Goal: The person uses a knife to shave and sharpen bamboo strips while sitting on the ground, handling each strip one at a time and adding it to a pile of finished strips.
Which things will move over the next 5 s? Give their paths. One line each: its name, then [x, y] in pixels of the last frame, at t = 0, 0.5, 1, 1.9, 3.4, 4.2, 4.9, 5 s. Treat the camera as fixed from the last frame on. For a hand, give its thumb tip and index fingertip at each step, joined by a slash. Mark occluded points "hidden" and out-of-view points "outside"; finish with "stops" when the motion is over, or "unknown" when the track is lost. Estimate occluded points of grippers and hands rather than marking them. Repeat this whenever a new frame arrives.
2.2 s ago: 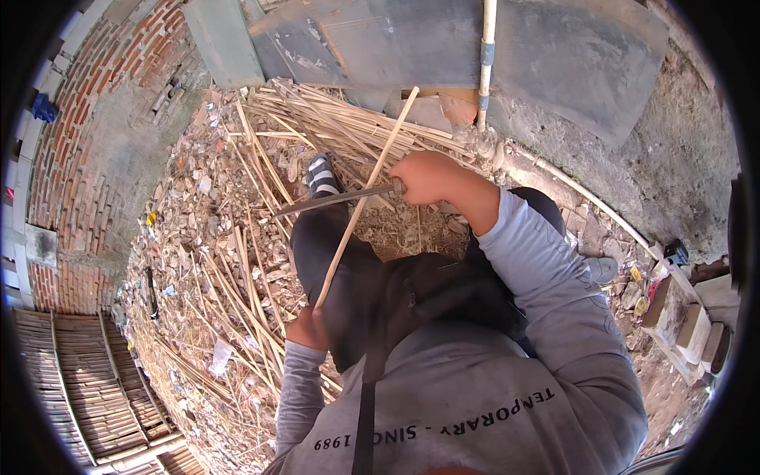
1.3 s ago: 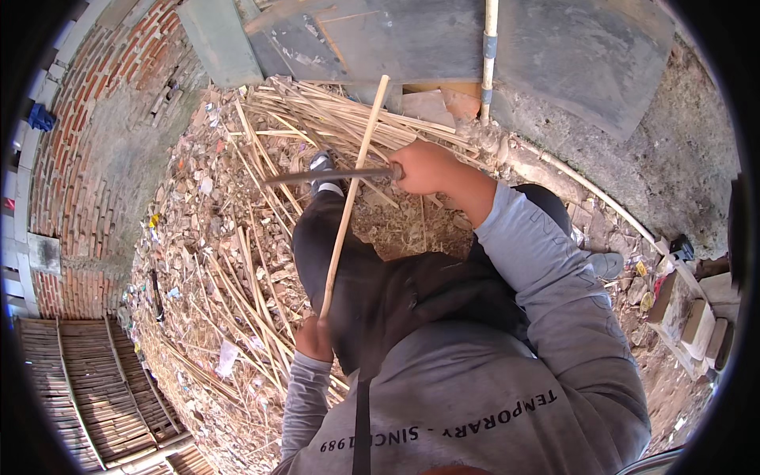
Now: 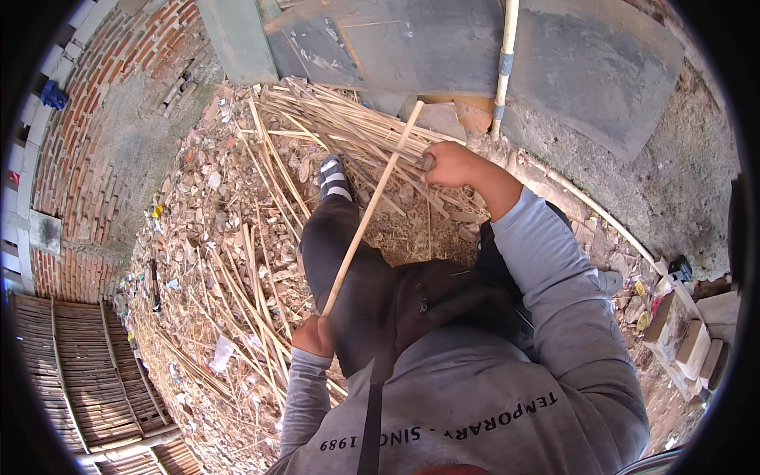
long knife with wooden handle: [373, 141] [357, 175] [374, 146] [346, 192] [380, 147] [375, 163] [352, 200] [373, 174]
right hand: [426, 183]/[424, 168] [421, 193]/[418, 184] [421, 179]/[423, 167] [413, 204]/[412, 195] [431, 173]/[426, 162] [427, 188]/[428, 178] [419, 205]/[417, 202] [424, 195]/[423, 194]

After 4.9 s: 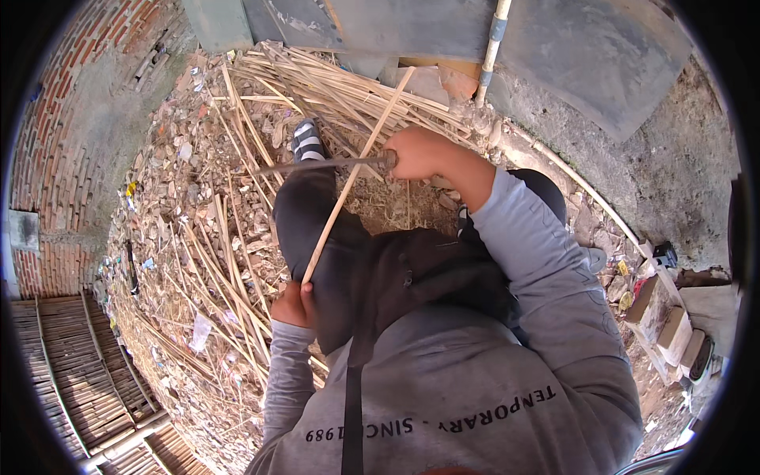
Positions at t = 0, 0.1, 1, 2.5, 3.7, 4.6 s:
long knife with wooden handle: [329, 163] [352, 135] [323, 145] [338, 145] [334, 179] [339, 175]
right hand: [401, 169]/[399, 166] [407, 159]/[405, 157] [395, 165]/[393, 158] [412, 156]/[407, 148] [412, 165]/[407, 151] [411, 173]/[405, 155]

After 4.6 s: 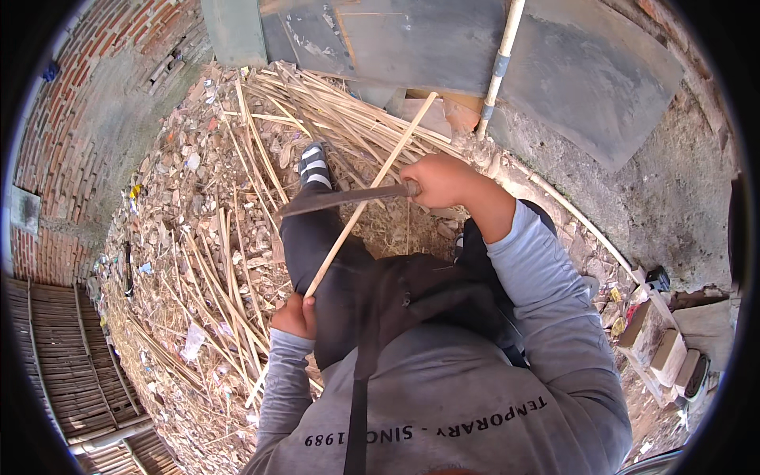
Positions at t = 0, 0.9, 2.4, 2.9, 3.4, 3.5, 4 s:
long knife with wooden handle: [348, 197] [449, 89] [492, 102] [490, 100] [483, 98] [476, 98] [483, 96]
thin bamboo strip: [356, 215] [340, 244] [363, 243] [361, 245] stops
right hand: [416, 201]/[412, 183] [430, 134]/[426, 123] [458, 119]/[454, 114] [454, 118]/[452, 114] [448, 124]/[445, 121] stops

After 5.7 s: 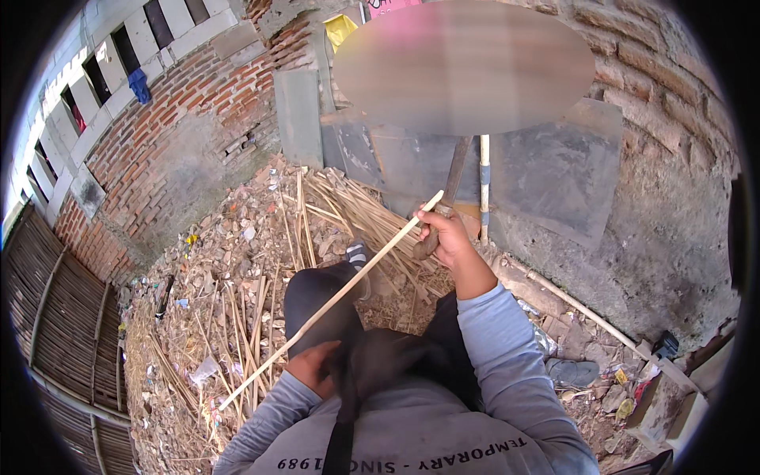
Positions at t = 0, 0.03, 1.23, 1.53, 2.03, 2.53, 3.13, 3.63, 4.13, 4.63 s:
long knife with wooden handle: [450, 192] [452, 192] [397, 206] [364, 229] [328, 274] [339, 277] [342, 271] [348, 271] [341, 265] [355, 250]
thin bamboo strip: [335, 298] [334, 298] [344, 269] [351, 271] [342, 285] [347, 291] [336, 298] [351, 286] [347, 296] [352, 307]
left hand: [336, 369]/[337, 341] [339, 365]/[341, 336] [304, 338]/[300, 338] [301, 329]/[302, 330] [306, 337]/[308, 342] [306, 337]/[304, 345] [300, 343]/[297, 355] [310, 333]/[309, 346] [307, 335]/[304, 346] [273, 381]/[290, 355]
right hand: [421, 215]/[422, 209] [422, 215]/[424, 208] [406, 245]/[420, 239] [391, 260]/[401, 250] [369, 284]/[373, 272] [385, 282]/[382, 273] [389, 282]/[388, 274] [393, 285]/[396, 277] [372, 292]/[374, 278] [376, 289]/[372, 280]

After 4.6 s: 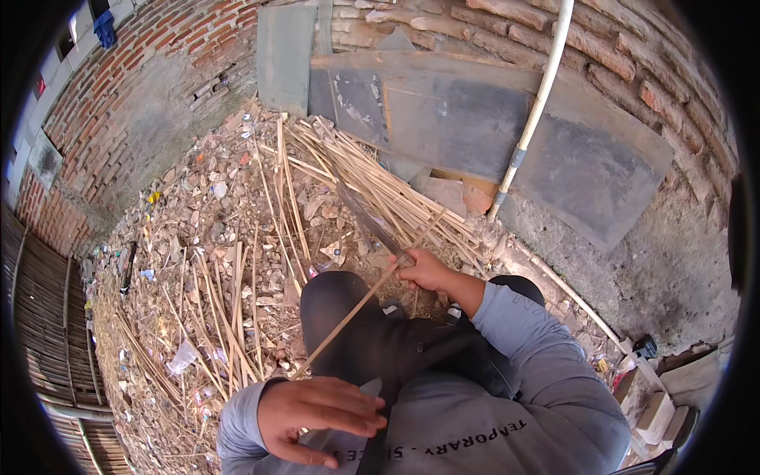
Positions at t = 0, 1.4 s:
long knife with wooden handle: [374, 226] [362, 239]
left hand: [344, 441]/[367, 412] [284, 384]/[298, 352]

